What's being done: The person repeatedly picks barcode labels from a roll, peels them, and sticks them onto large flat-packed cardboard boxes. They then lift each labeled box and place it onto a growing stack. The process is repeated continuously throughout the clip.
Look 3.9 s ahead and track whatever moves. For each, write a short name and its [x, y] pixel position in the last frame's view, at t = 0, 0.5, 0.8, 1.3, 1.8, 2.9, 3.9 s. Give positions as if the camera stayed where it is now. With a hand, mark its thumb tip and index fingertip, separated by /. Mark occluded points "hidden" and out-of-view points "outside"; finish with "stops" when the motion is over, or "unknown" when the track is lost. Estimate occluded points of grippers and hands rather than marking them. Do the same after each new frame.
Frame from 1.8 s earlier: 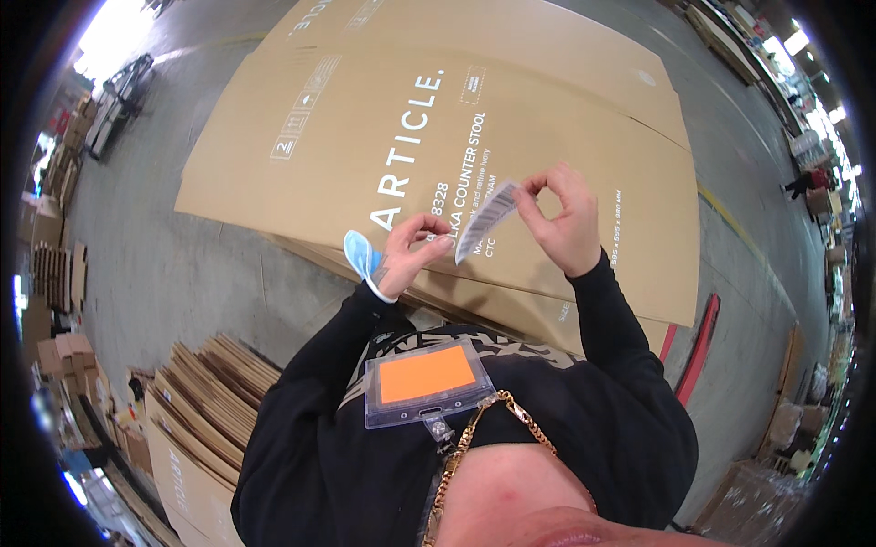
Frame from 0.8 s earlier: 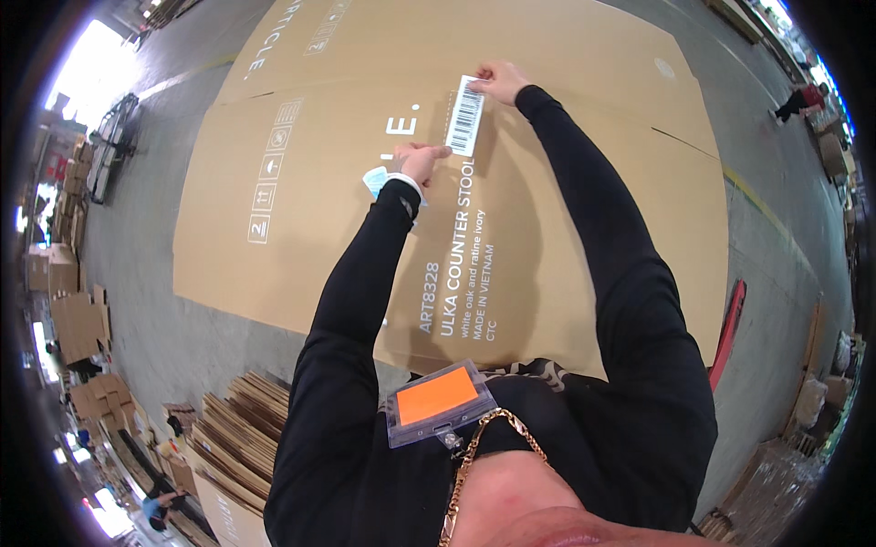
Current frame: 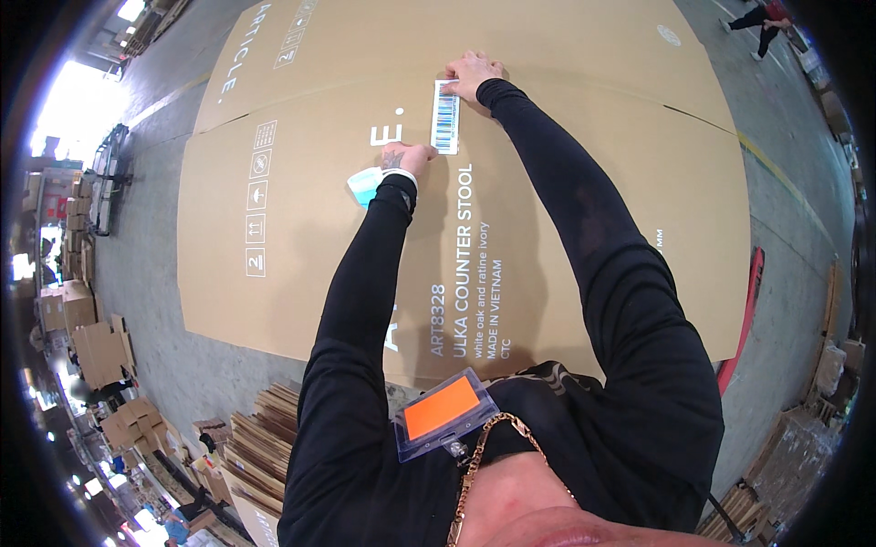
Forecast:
white barcode label: [446, 118] [444, 118] [446, 118] [441, 116] [429, 136] [455, 223] [455, 223]
flattened cardboard box: [458, 144] [458, 144] [458, 144] [458, 144] [458, 144] [467, 152] [471, 202]
left hand: [433, 151]/[421, 157] [433, 150]/[421, 157] [436, 153]/[421, 158] [461, 171]/[435, 137] [418, 332]/[377, 300] [323, 331]/[344, 330] [289, 340]/[296, 323]
right hand: [442, 93]/[446, 79] [440, 94]/[444, 79] [443, 93]/[447, 80] [442, 77]/[471, 44] [427, 112]/[427, 70] [597, 379]/[587, 369] [604, 365]/[596, 348]

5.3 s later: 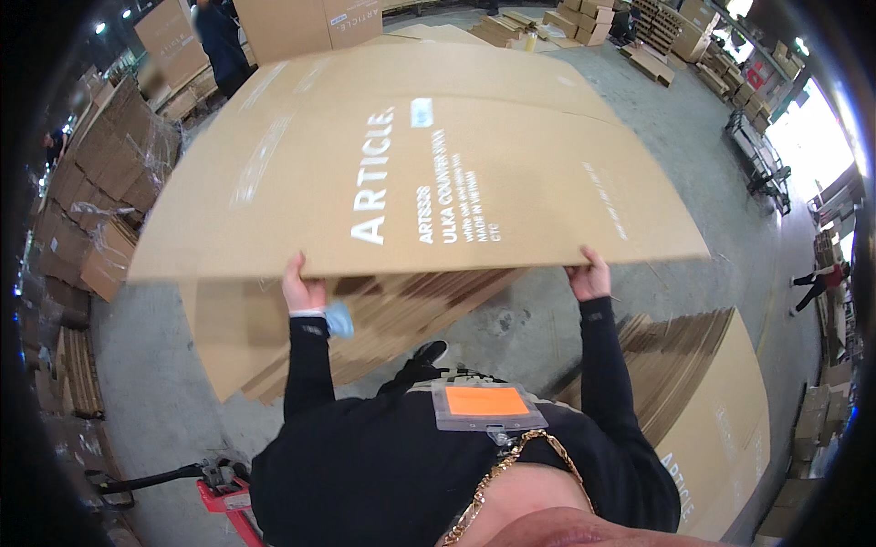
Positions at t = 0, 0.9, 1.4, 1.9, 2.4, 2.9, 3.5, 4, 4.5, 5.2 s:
flattened cardboard box: [418, 144] [209, 290] stops
long strip of barcode labels: [433, 531] [433, 531] [433, 531] [433, 531] [433, 531] [422, 523] [418, 512] [440, 542] stops
white barcode label: hidden hidden hidden hidden hidden [422, 506] [406, 506] [389, 506] [597, 537] [692, 495]
left hand: [298, 250]/[303, 239] [455, 269]/[454, 289] [620, 449]/[616, 443] [522, 521]/[520, 517] [450, 500]/[457, 498] [441, 500]/[442, 494] [442, 496]/[446, 490] [431, 521]/[436, 529] [607, 523]/[612, 528] [709, 474]/[710, 471]
right hand: [586, 249]/[581, 236] [525, 323]/[528, 325] [547, 516]/[563, 540] [458, 492]/[454, 497] [430, 494]/[430, 491] [434, 497]/[432, 495] [364, 467]/[360, 462] [379, 509]/[374, 502] [587, 532]/[572, 533] [638, 528]/[634, 519]

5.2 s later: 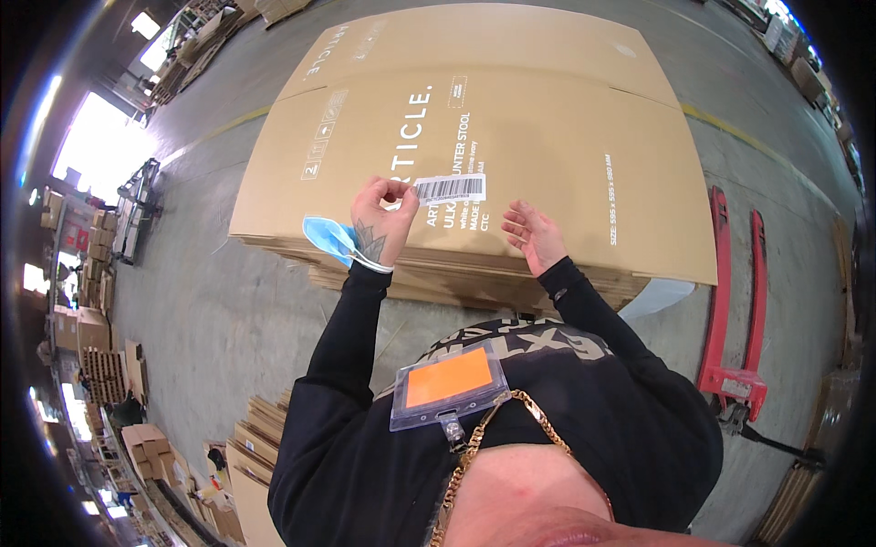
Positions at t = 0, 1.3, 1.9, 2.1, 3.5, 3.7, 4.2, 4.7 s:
white barcode label: [449, 189] [460, 122] [456, 92] [454, 93] [455, 93] [459, 101] [455, 96] [452, 93]
left hand: [411, 191]/[407, 193] [434, 157]/[449, 151] [438, 114]/[452, 112] [440, 114]/[451, 112] [441, 120]/[457, 116] [452, 124]/[463, 127] [480, 142]/[456, 116] [445, 227]/[417, 204]
right hand: [521, 202]/[512, 205] [476, 99]/[482, 104] [462, 78]/[467, 78] [460, 78]/[466, 79] [460, 82]/[467, 72] [461, 82]/[469, 73] [460, 84]/[466, 74] [467, 231]/[451, 214]

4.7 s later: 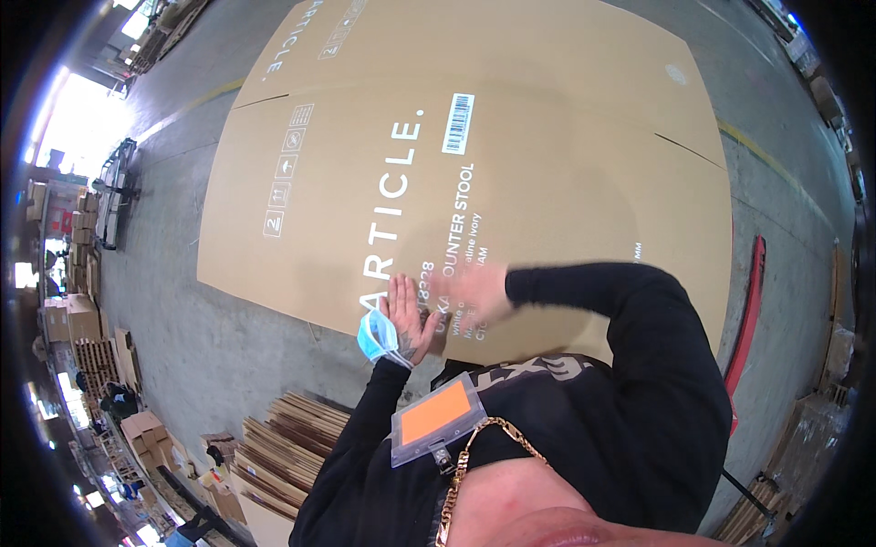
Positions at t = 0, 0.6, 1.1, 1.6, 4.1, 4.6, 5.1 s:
flattened cardboard box: [465, 144] [465, 144] [476, 165] [467, 146] [282, 108] [343, 144] [429, 36]
left hand: [440, 313]/[408, 278] [430, 329]/[408, 293] [427, 332]/[427, 300] [427, 331]/[430, 303] unknown
right hand: [465, 320]/[447, 289] [498, 379]/[492, 377] [615, 349]/[599, 344] [613, 334]/[600, 349] unknown

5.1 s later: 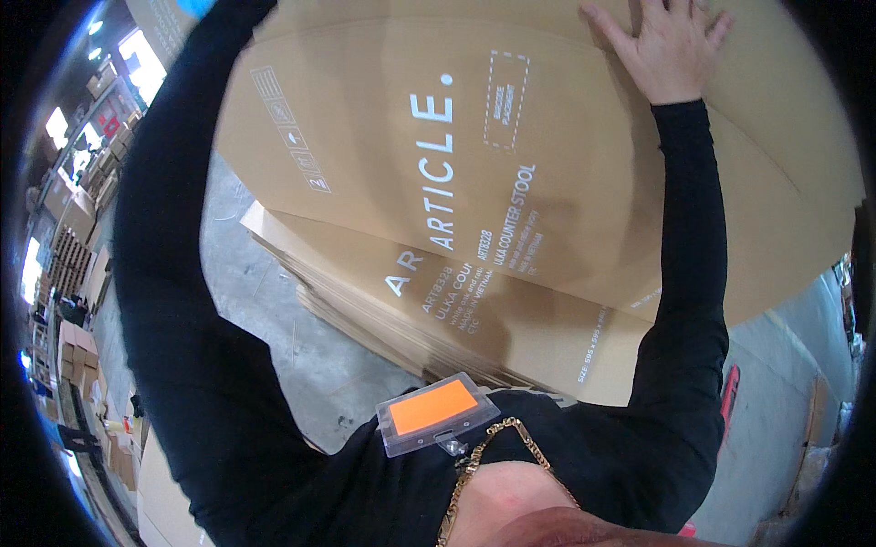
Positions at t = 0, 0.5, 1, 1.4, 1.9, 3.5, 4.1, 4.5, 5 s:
flattened cardboard box: [506, 96] [521, 129] [524, 190] [509, 182] [495, 182] [511, 217] stops
long strip of barcode labels: [633, 443] [633, 443] [633, 443] [633, 443] [633, 443] [594, 444] [594, 448] [588, 453] [594, 446]
white barcode label: hidden hidden hidden hidden hidden [587, 438] [579, 440] [580, 464] [581, 498]
left hand: outside [418, 217]/[416, 179] [401, 279]/[412, 226] [394, 276]/[413, 241] [391, 269]/[401, 252] [573, 431]/[572, 426] [564, 439]/[560, 442] [563, 441]/[559, 442] [582, 498]/[594, 490]
right hand: [604, 15]/outside [535, 231]/[550, 194] [515, 320]/[534, 270] [529, 311]/[528, 275] [537, 315]/[533, 287] [572, 452]/[573, 452] [566, 447]/[565, 446] [577, 511]/[577, 512] [586, 507]/[583, 510]

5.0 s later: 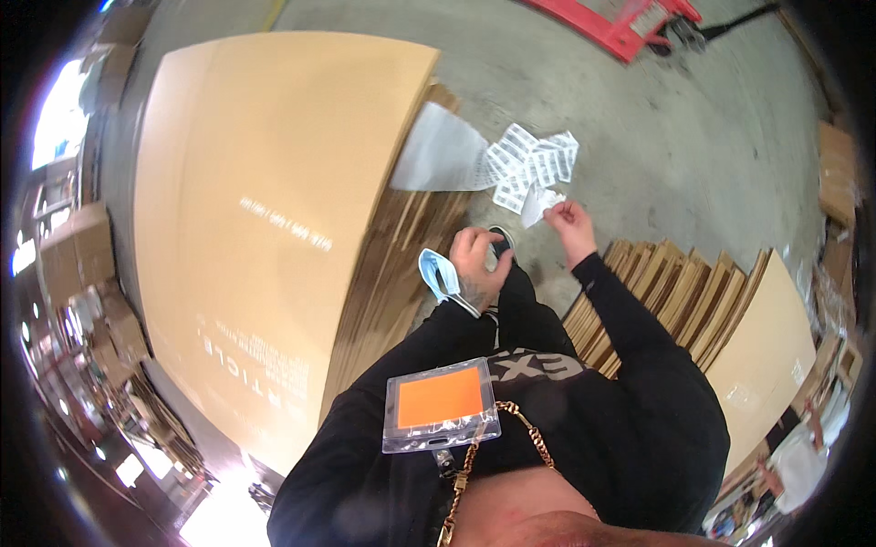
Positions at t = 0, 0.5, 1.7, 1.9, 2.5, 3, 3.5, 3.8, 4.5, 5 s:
white barcode label: [537, 206] [380, 321] [231, 395] [226, 386] [221, 316] [212, 299] [202, 311] [196, 324] [212, 301] [214, 300]
left hand: [508, 253]/[499, 237] [380, 382]/[365, 382] [215, 425]/[216, 421] [217, 422]/[219, 418] [229, 371]/[228, 356] [216, 346]/[216, 327] [210, 360]/[205, 341] [207, 370]/[202, 350] [216, 343]/[216, 326] [217, 341]/[218, 325]
right hand: [546, 211]/[552, 211] [379, 336]/[383, 327] [232, 338]/[237, 325] [229, 344]/[238, 338] [198, 296]/[204, 288] [192, 293]/[194, 284] [184, 301]/[186, 292] [177, 313]/[177, 303] [193, 292]/[194, 285] [194, 291]/[194, 285]

